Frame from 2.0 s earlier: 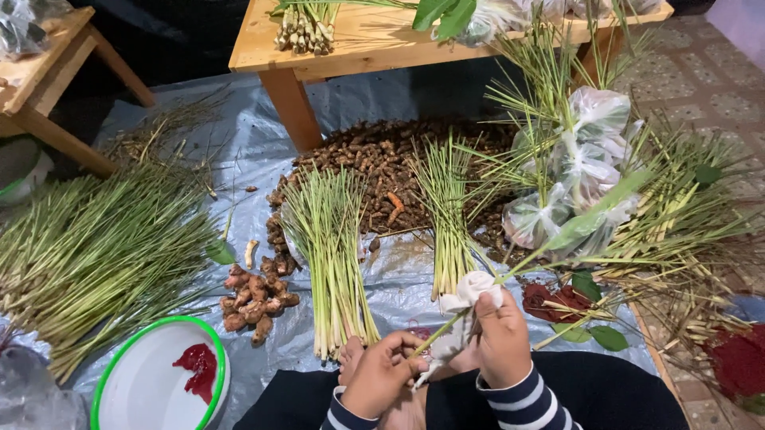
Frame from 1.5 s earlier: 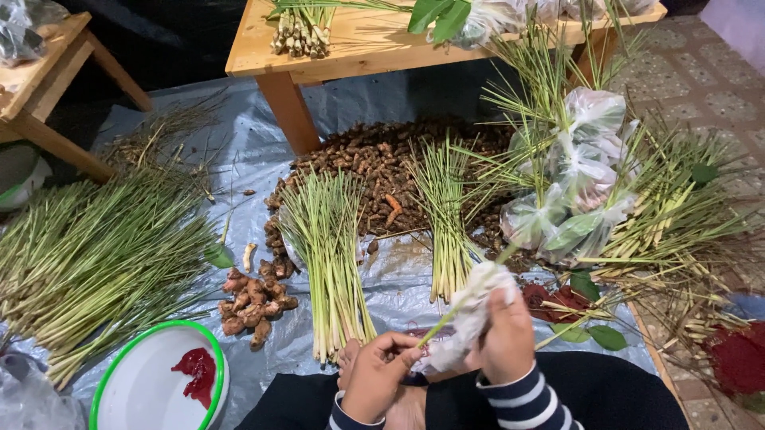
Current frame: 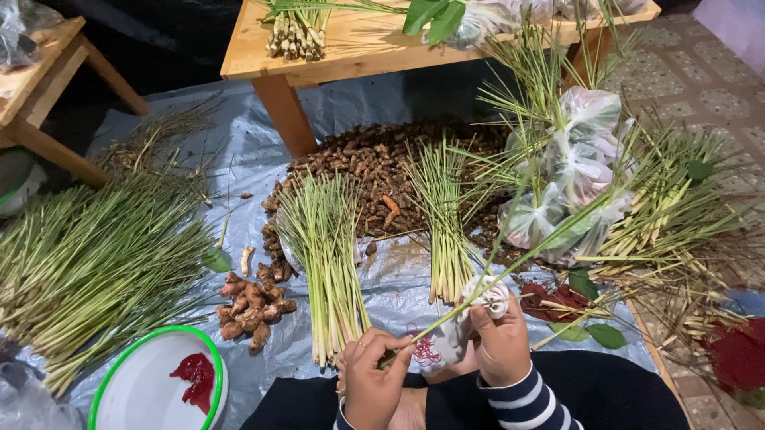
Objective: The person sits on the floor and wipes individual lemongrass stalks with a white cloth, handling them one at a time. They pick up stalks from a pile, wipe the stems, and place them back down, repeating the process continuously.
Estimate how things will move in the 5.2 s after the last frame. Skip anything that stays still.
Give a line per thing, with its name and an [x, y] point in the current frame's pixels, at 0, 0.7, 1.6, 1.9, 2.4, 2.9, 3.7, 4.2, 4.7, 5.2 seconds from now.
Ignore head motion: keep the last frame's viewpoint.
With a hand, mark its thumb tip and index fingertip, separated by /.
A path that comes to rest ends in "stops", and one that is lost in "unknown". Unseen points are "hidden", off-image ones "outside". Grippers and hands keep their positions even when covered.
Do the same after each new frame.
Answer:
white cloth: [480, 305] [509, 283] [482, 301] [481, 305] [501, 308] [534, 287] [477, 305] [515, 302] [613, 277] [360, 375]
lemongrass stalk: [490, 284] [437, 274] [470, 299] [472, 301] [474, 307] [447, 294] [478, 304] [480, 312] [304, 263] [285, 264]
left hand: [413, 346]/[409, 347] [382, 336]/[381, 328] [405, 344]/[404, 341] [406, 346]/[403, 342] [400, 346]/[402, 343] [390, 339]/[387, 337] [410, 348]/[410, 346] [399, 352]/[403, 351] [353, 327]/[359, 319] [340, 334]/[350, 335]
right hand: [475, 306]/[480, 294] [528, 283]/[524, 258] [484, 305]/[495, 290] [489, 300]/[495, 291] [520, 296]/[524, 300] [567, 276]/[546, 246] [487, 299]/[495, 300] [544, 281]/[536, 278] [677, 278]/[643, 240] [366, 376]/[365, 382]

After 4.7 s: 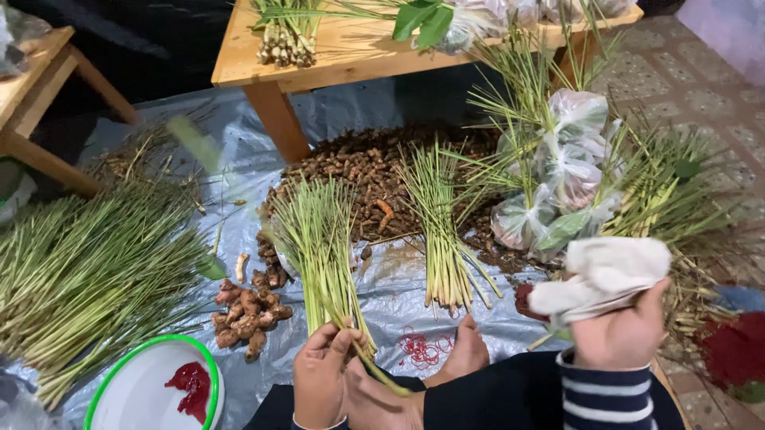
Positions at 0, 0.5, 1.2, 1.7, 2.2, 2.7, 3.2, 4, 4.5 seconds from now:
white cloth: [604, 277] [356, 380] [377, 381] [500, 301] [560, 284] [563, 271] [593, 259] [546, 273] [539, 298]
lemongrass stalk: [299, 269] [280, 271] [255, 299] [302, 277] hidden hidden hidden hidden hidden
lemongrass stalk: hidden hidden hidden hidden hidden hidden hidden [438, 246] [340, 274]
left hand: [348, 332]/[355, 324] [335, 340]/[346, 340] [319, 339]/[326, 325] [307, 290]/[301, 272] [323, 296]/[319, 285] [334, 289]/[331, 308] [482, 283]/[476, 305] [460, 312]/[462, 302] [396, 320]/[404, 316]
right hand: [665, 277]/[632, 241] [363, 381]/[361, 388] [385, 387]/[392, 390] [509, 313]/[509, 284] [572, 274]/[592, 265] [582, 264]/[590, 247] [614, 252]/[620, 240] [575, 257]/[570, 246] [567, 288]/[560, 270]

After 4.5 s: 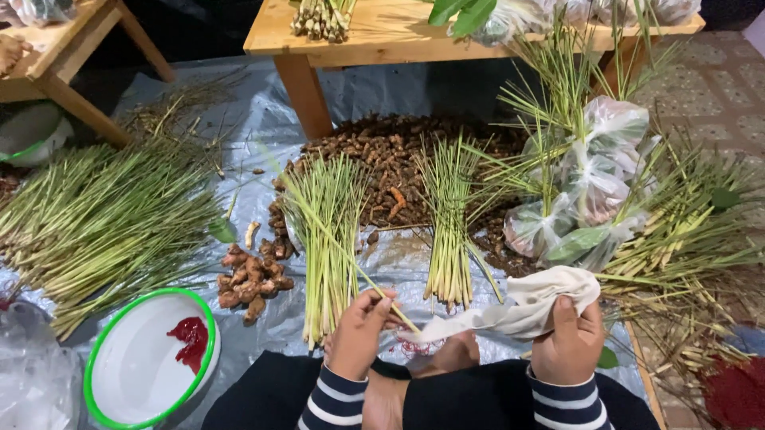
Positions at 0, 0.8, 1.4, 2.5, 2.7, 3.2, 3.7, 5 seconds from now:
white cloth: [535, 303] [388, 330] [405, 336] [392, 359] [404, 360] [429, 321] [446, 331] [450, 323]
lemongrass stalk: [341, 251] [313, 266] [285, 265] [359, 265] [356, 255] [398, 235] [481, 262] [434, 287]
left hand: [389, 304]/[398, 301] [381, 326]/[385, 315] [360, 314]/[362, 317] [386, 322]/[390, 317] [400, 326]/[400, 311] [407, 336]/[408, 326] [437, 367]/[433, 343] [403, 351]/[407, 342]
right hand: [566, 297]/[563, 278] [400, 342]/[400, 336] [413, 335]/[416, 300] [393, 353]/[386, 338] [406, 346]/[398, 335] [457, 325]/[429, 297] [451, 313]/[436, 314] [499, 304]/[458, 279]

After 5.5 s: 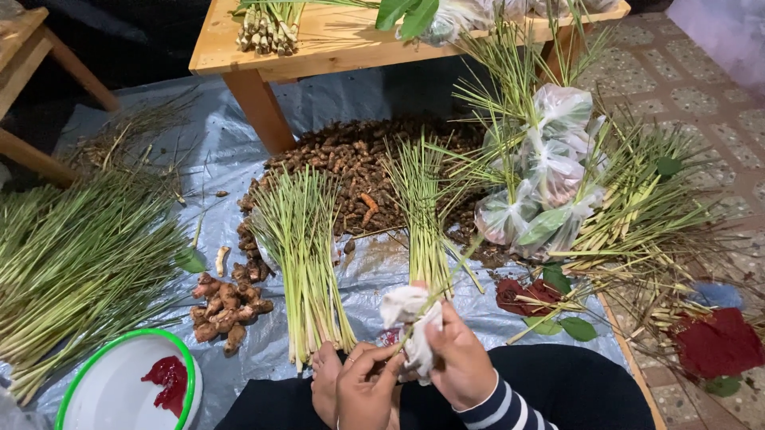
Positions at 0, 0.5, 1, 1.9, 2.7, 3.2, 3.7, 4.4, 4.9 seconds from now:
white cloth: [415, 322] [439, 320] [425, 324] [498, 294] [417, 338] [452, 326] [471, 317] [498, 305] [517, 291]
lemongrass stalk: [428, 303] [434, 313] [437, 312] [411, 312] [434, 310] [452, 324] [458, 326] [468, 329] [414, 317]
left hand: [402, 356]/[398, 342] [404, 362]/[401, 349] [405, 363]/[403, 353] [387, 357]/[393, 347] [404, 362]/[401, 357] [411, 374]/[412, 366] [405, 376]/[408, 369] [409, 382]/[412, 371] [397, 363]/[393, 355]
right hand: [428, 327]/[416, 288] [448, 305]/[447, 297] [434, 316]/[430, 300] [536, 274]/[509, 262] [428, 324]/[425, 310] [469, 310]/[469, 297] [491, 299]/[481, 294] [532, 278]/[515, 276] [557, 275]/[529, 256]

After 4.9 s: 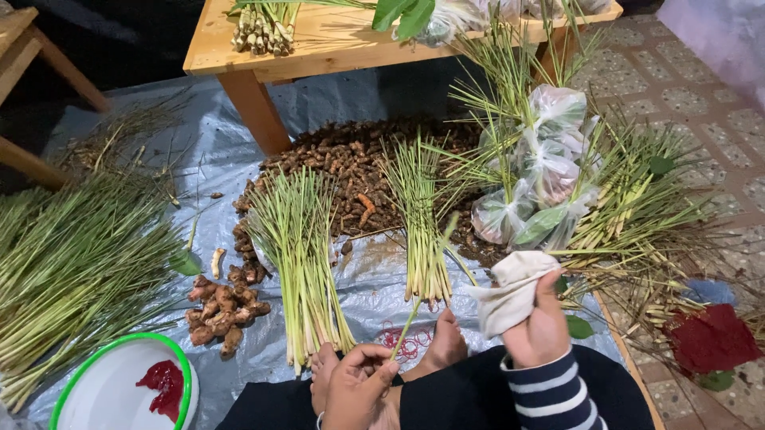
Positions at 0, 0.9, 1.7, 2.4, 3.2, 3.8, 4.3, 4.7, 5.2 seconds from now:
white cloth: [514, 289] [439, 324] [500, 302] [394, 349] [424, 306] [325, 392] [351, 402] [361, 386] [331, 418]
lemongrass stalk: [412, 317] [442, 321] [461, 331] [408, 304] [427, 316] [238, 336] [244, 351] [245, 340] [252, 328]
left hand: [396, 363]/[391, 355] [415, 369]/[412, 364] [410, 382]/[405, 377] [398, 365]/[391, 355] [400, 396]/[402, 393] [294, 359]/[308, 359] [250, 360]/[261, 348] [311, 363]/[316, 353] [299, 363]/[287, 349]
right hand: [554, 272]/[526, 254] [453, 305]/[442, 297] [524, 275]/[513, 278] [400, 349]/[387, 331] [454, 284]/[415, 281] [312, 384]/[320, 380] [351, 402]/[359, 398] [360, 381]/[356, 377] [320, 415]/[319, 353]

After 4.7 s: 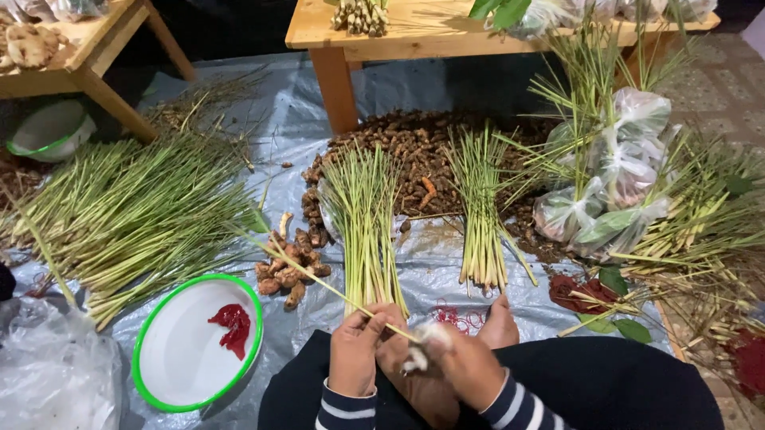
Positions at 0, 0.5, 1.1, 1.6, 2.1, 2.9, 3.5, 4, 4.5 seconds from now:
white cloth: [426, 344] [404, 363] [531, 315] [521, 298] [547, 271] [530, 267] [578, 260] [580, 263] [603, 240]
lemongrass stalk: [325, 285] [335, 274] [358, 238] hidden hidden hidden hidden hidden hidden
left hand: [384, 314]/[388, 307] [373, 312]/[361, 301] [365, 263]/[361, 251] [371, 273]/[366, 260] [366, 259]/[370, 260] [528, 287]/[524, 272] [521, 259]/[522, 252] [481, 257]/[459, 243] [462, 248]/[465, 245]
right hand: [428, 337]/[419, 337] [397, 356]/[392, 307] [544, 291]/[524, 292] [526, 294]/[533, 289] [569, 251]/[564, 242] [540, 276]/[528, 271] [609, 246]/[607, 241] [610, 242]/[610, 235] [616, 246]/[612, 222]

